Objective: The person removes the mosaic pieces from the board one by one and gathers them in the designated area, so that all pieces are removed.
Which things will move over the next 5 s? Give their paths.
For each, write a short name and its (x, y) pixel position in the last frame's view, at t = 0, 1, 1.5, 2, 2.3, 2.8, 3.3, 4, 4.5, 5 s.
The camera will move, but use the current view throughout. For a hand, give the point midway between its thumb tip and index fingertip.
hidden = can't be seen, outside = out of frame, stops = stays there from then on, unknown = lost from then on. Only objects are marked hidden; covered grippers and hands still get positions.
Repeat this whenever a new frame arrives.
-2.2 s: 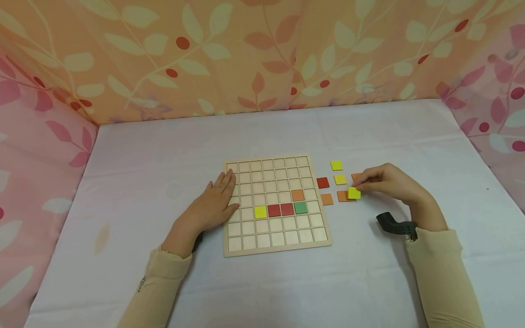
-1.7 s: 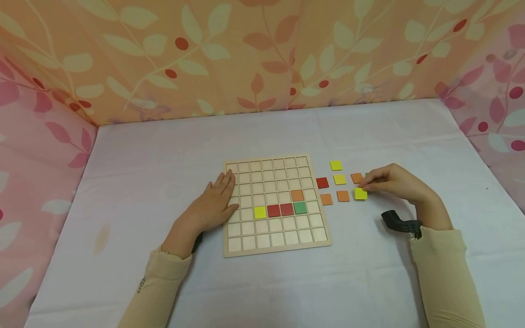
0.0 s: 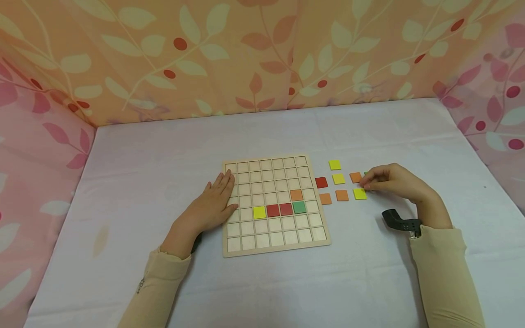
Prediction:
right hand: (364, 187) (361, 193) (364, 192) (350, 189) (335, 189) (313, 190) (301, 192) stops

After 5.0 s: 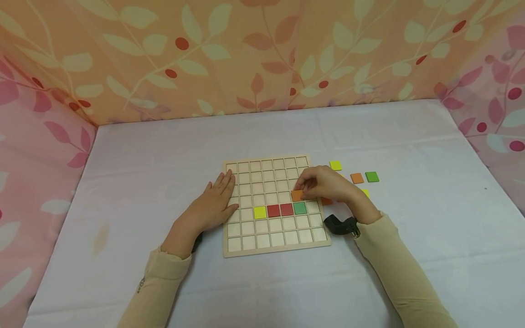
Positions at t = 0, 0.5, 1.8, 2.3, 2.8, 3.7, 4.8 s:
orange square tile: (297, 195) (297, 196) (315, 196) (324, 196) (333, 198) (347, 196) (367, 193)
right hand: (298, 195) (298, 193) (318, 192) (327, 193) (336, 194) (350, 191) (369, 189)

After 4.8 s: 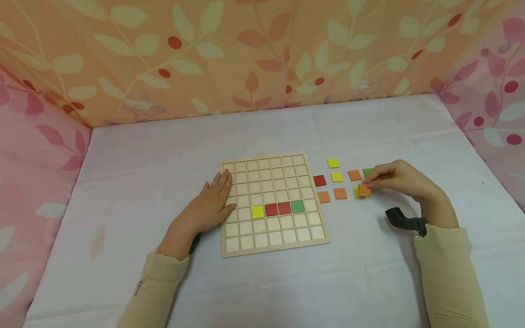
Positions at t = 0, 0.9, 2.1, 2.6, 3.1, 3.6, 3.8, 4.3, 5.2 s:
orange square tile: (364, 190) (374, 190) stops
right hand: (366, 186) (377, 186) (377, 188) (381, 186) (377, 179) (345, 181) (331, 184) (307, 190) (274, 203)

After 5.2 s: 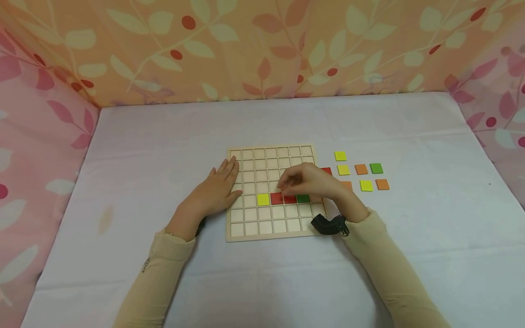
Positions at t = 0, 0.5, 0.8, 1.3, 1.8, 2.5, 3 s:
right hand: (280, 193) (268, 194) (264, 198) (263, 201) (262, 202) (262, 200) (267, 198)

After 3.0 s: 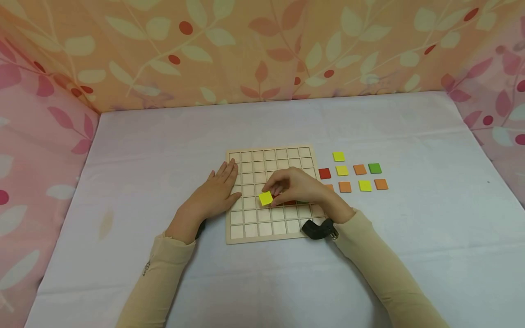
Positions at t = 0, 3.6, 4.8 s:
yellow square tile: (266, 199) (332, 204) (333, 205)
right hand: (266, 200) (334, 207) (336, 204)

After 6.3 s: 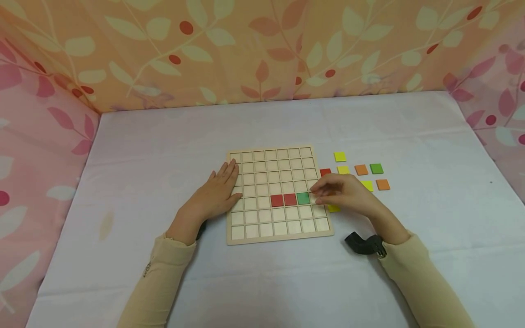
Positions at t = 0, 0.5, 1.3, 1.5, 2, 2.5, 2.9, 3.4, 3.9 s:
right hand: (313, 198) (301, 197) (286, 194) (282, 195) (278, 197) stops

